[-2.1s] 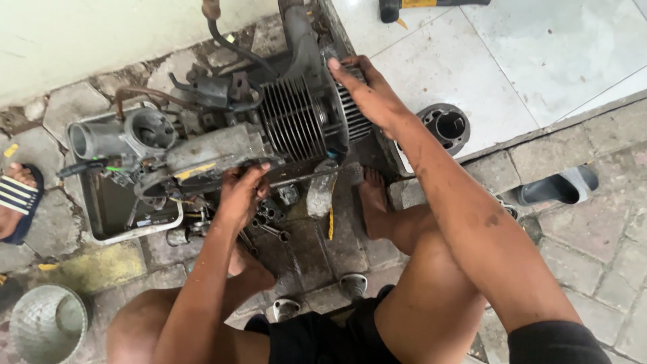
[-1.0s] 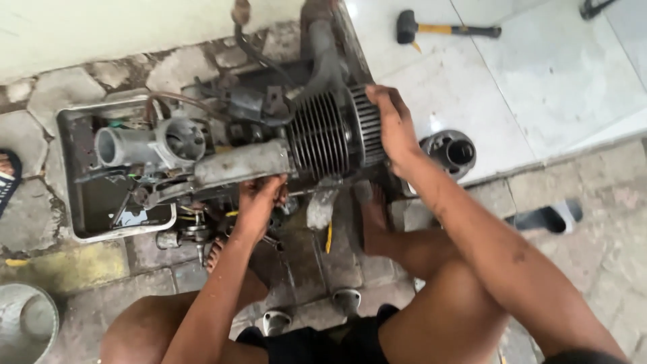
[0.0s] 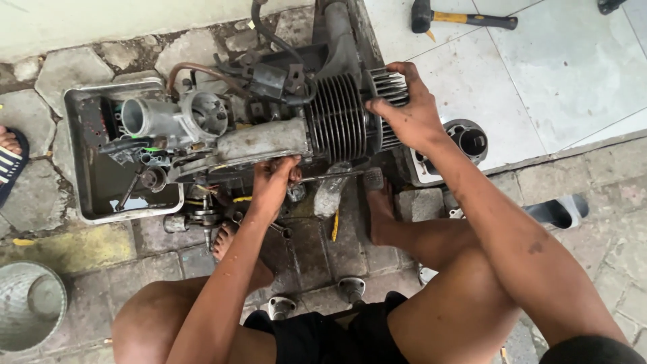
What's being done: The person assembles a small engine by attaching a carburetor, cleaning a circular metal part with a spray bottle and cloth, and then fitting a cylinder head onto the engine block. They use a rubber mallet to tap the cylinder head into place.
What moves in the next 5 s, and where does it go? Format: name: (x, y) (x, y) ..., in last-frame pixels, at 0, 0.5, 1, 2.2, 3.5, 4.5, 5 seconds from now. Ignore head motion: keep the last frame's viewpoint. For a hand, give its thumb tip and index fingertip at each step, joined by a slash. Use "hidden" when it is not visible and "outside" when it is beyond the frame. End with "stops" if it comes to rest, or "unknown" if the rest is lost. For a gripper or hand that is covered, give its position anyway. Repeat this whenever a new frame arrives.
left hand: (295, 157)/(299, 173) (301, 154)/(300, 177) (305, 152)/(304, 170) (303, 152)/(303, 172) (302, 153)/(292, 170) (295, 149)/(288, 166) (295, 148)/(287, 166)
right hand: (371, 103)/(386, 74) (374, 103)/(385, 71) (367, 101)/(388, 70) (399, 71)/(396, 79) (401, 36)/(373, 68) (395, 62)/(411, 64) (397, 76)/(426, 69)

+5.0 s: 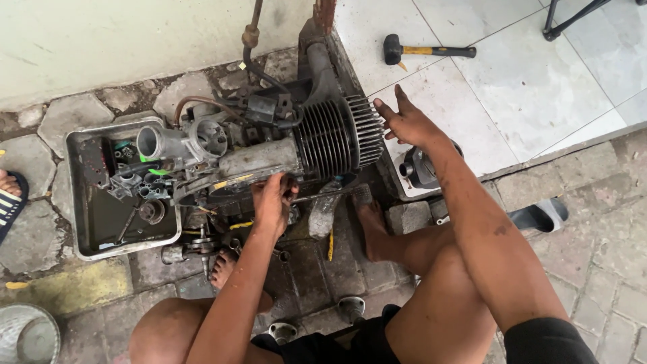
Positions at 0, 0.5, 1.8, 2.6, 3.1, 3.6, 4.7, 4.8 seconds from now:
right hand: (375, 100)/(401, 93) (374, 104)/(401, 97) (380, 113)/(396, 102) (382, 112)/(378, 114) (384, 111)/(378, 116) (381, 118)/(403, 99) (386, 121)/(410, 98) (385, 122)/(408, 99)

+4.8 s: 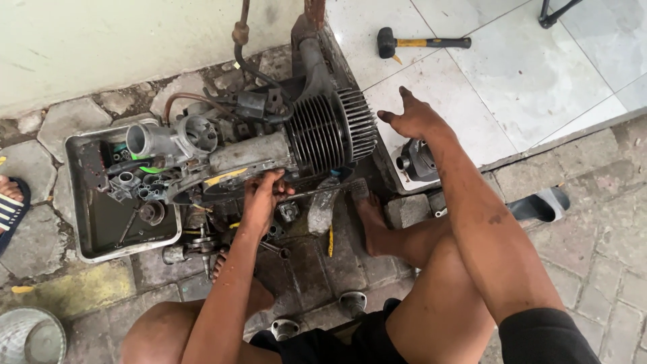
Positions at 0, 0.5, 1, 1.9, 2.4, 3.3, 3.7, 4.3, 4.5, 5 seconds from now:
rubber mallet with yellow and black handle: (419, 42) (419, 42) (419, 42) (419, 42) (425, 57) (387, 122) (379, 137) (367, 127) (374, 131) (366, 137)
left hand: (284, 168)/(282, 188) (285, 167)/(285, 184) (282, 209)/(274, 188) (414, 110)/(401, 102) (418, 119)/(401, 107) (270, 204)/(266, 193) (287, 193)/(257, 174) (291, 158)/(280, 171) (287, 160)/(279, 169) (298, 182)/(270, 170)
right hand: (380, 114)/(403, 90) (378, 117)/(399, 96) (415, 125)/(430, 106) (431, 65)/(439, 48) (422, 71)/(429, 64) (397, 126)/(387, 132) (390, 147)/(383, 148) (371, 139)/(369, 142) (377, 143)/(375, 150) (365, 148)/(365, 153)

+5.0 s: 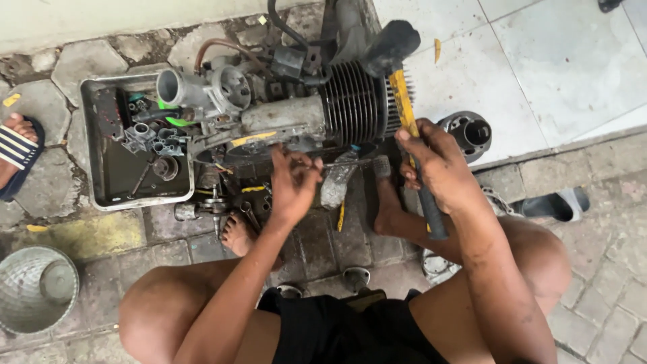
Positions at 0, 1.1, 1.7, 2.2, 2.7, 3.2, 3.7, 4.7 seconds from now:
rubber mallet with yellow and black handle: (408, 121) (401, 131) (410, 120) (426, 113) (457, 112) (443, 124) stops
left hand: (317, 161)/(288, 144) (321, 153)/(300, 141) (322, 139)/(303, 144) (325, 141)/(316, 153) (320, 137)/(310, 159) (321, 136)/(302, 159) (321, 133)/(299, 157) (306, 142)/(288, 169)
right hand: (398, 132)/(398, 137) (400, 145)/(399, 142) (409, 135)/(405, 138) (419, 128)/(418, 130) (450, 122)/(439, 129) (434, 129)/(425, 139) stops

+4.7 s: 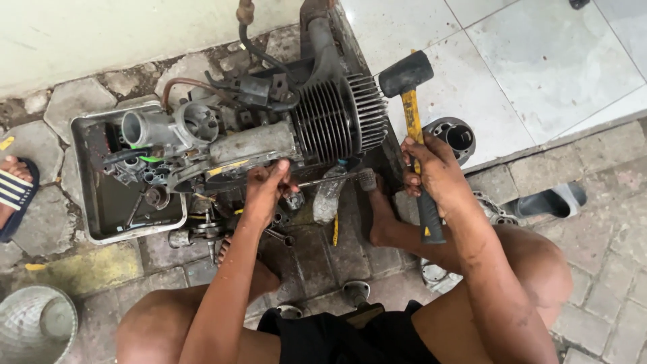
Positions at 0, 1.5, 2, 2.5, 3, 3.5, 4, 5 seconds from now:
rubber mallet with yellow and black handle: (414, 133) (414, 132) (415, 133) (415, 132) (413, 130) (413, 131) (415, 133) (426, 158)
left hand: (286, 160)/(270, 188) (296, 153)/(285, 168) (299, 153)/(290, 172) (301, 151)/(295, 171) (298, 154)/(285, 180) (300, 165)/(284, 189) (294, 161)/(297, 168) (281, 157)/(266, 182)
right hand: (404, 141)/(399, 146) (401, 142)/(399, 144) (402, 141)/(400, 146) (399, 141)/(397, 140) (396, 141)/(399, 138) (394, 138)/(401, 135) (405, 137)/(403, 143) (419, 164)/(410, 165)

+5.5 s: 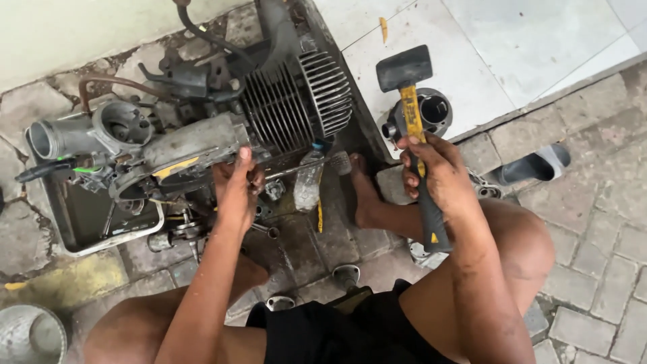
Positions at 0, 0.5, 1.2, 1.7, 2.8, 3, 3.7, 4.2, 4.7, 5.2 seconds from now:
rubber mallet with yellow and black handle: (416, 133) (406, 133) (401, 136) (412, 122) (386, 115) (383, 111) (422, 95) (381, 108) stops
left hand: (245, 147)/(233, 164) (235, 154)/(225, 185) (248, 153)/(237, 178) (242, 152)/(235, 175) (251, 144)/(241, 177) (251, 147)/(242, 171) (253, 143)/(248, 166) (258, 136)/(259, 159) (252, 143)/(255, 159) (256, 143)/(260, 165)
right hand: (409, 142)/(400, 145) (403, 135)/(390, 141) (401, 132)/(390, 145) (407, 120)/(398, 136) (382, 119)/(378, 135) (385, 108)/(372, 132) (426, 97)/(404, 121) (388, 98)/(378, 139) (381, 93)/(375, 135) (385, 97)/(377, 141)

